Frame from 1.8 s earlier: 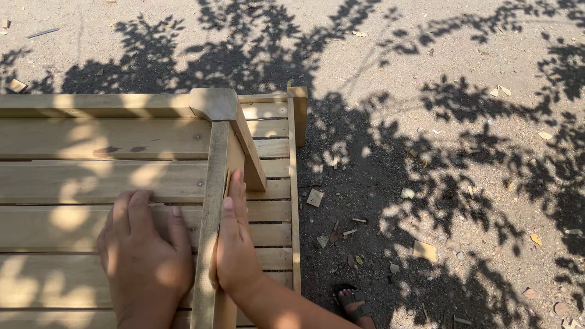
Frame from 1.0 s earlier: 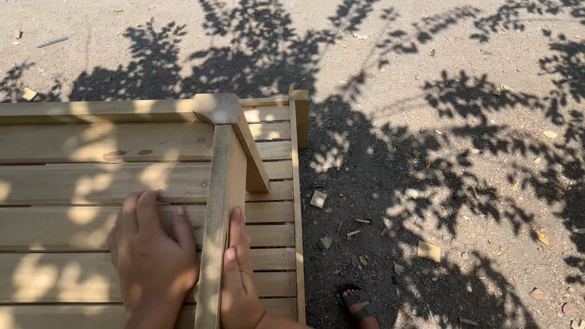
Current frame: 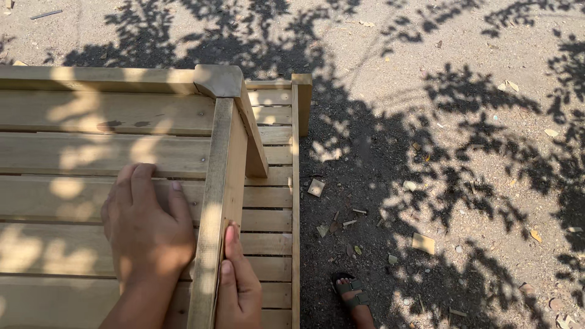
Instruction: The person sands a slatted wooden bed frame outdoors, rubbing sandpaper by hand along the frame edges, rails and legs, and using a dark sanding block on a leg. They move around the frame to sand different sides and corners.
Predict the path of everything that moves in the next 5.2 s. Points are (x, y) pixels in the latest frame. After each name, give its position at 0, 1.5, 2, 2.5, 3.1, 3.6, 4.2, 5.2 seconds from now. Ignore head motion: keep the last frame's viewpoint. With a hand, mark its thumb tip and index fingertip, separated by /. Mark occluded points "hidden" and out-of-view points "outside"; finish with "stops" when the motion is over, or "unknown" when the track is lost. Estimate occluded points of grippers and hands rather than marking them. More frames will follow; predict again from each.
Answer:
yellow sandpaper sheet: (220, 262) hidden (235, 262) (238, 251) (229, 309) (229, 279) (224, 266) (240, 208)
left hand: (174, 186)/(148, 165) (187, 263)/(177, 226) (182, 265)/(175, 226) (182, 265)/(174, 226) (179, 267)/(172, 229) (178, 268)/(171, 230) (180, 271)/(172, 232) (183, 275)/(174, 237)
right hand: (229, 260)/(231, 230) (239, 292)/(237, 245) (243, 227)/(241, 195) (244, 242)/(244, 217) (236, 290)/(240, 258) (238, 273)/(235, 246) (238, 252)/(235, 228) (240, 178)/(226, 171)

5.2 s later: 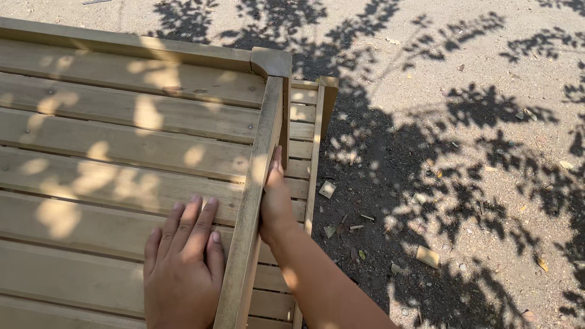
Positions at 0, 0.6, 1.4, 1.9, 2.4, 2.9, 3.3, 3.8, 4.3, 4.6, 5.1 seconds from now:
yellow sandpaper sheet: (264, 189) (249, 243) (240, 227) (269, 135) (250, 198) (268, 117) (245, 173) outside (208, 312) (204, 273) outside
left hand: (213, 237)/(209, 202) (212, 234)/(207, 201) (216, 230)/(211, 198) (263, 145)/(252, 115) (252, 208)/(225, 181) (266, 116)/(235, 94) (258, 162)/(226, 150) outside (199, 272)/(162, 275) (197, 272)/(167, 273) outside
right hand: (269, 161)/(255, 155) (266, 213)/(266, 189) (238, 236)/(261, 195) (262, 164)/(272, 138) (268, 187)/(270, 172) (280, 121)/(269, 112) (269, 151)/(254, 130) (229, 236)/(207, 199) (220, 201)/(211, 204) (191, 199)/(179, 191) outside

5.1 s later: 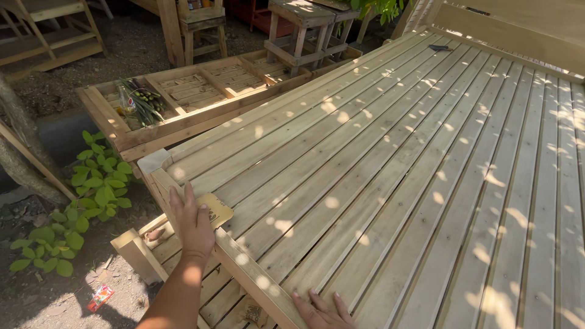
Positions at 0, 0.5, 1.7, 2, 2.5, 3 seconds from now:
yellow sandpaper sheet: (212, 211) hidden (259, 266) outside (333, 320) (269, 285)
left hand: (203, 203)/(184, 181) (282, 300)/(255, 281) (259, 279)/(244, 264) outside/(300, 316) outside/(303, 314) (275, 298)/(262, 288)
right hand: (292, 327)/(301, 297) (316, 308)/(309, 284) (368, 296)/(325, 266) (369, 299)/(324, 277) (373, 309)/(327, 285) (376, 311)/(326, 283)

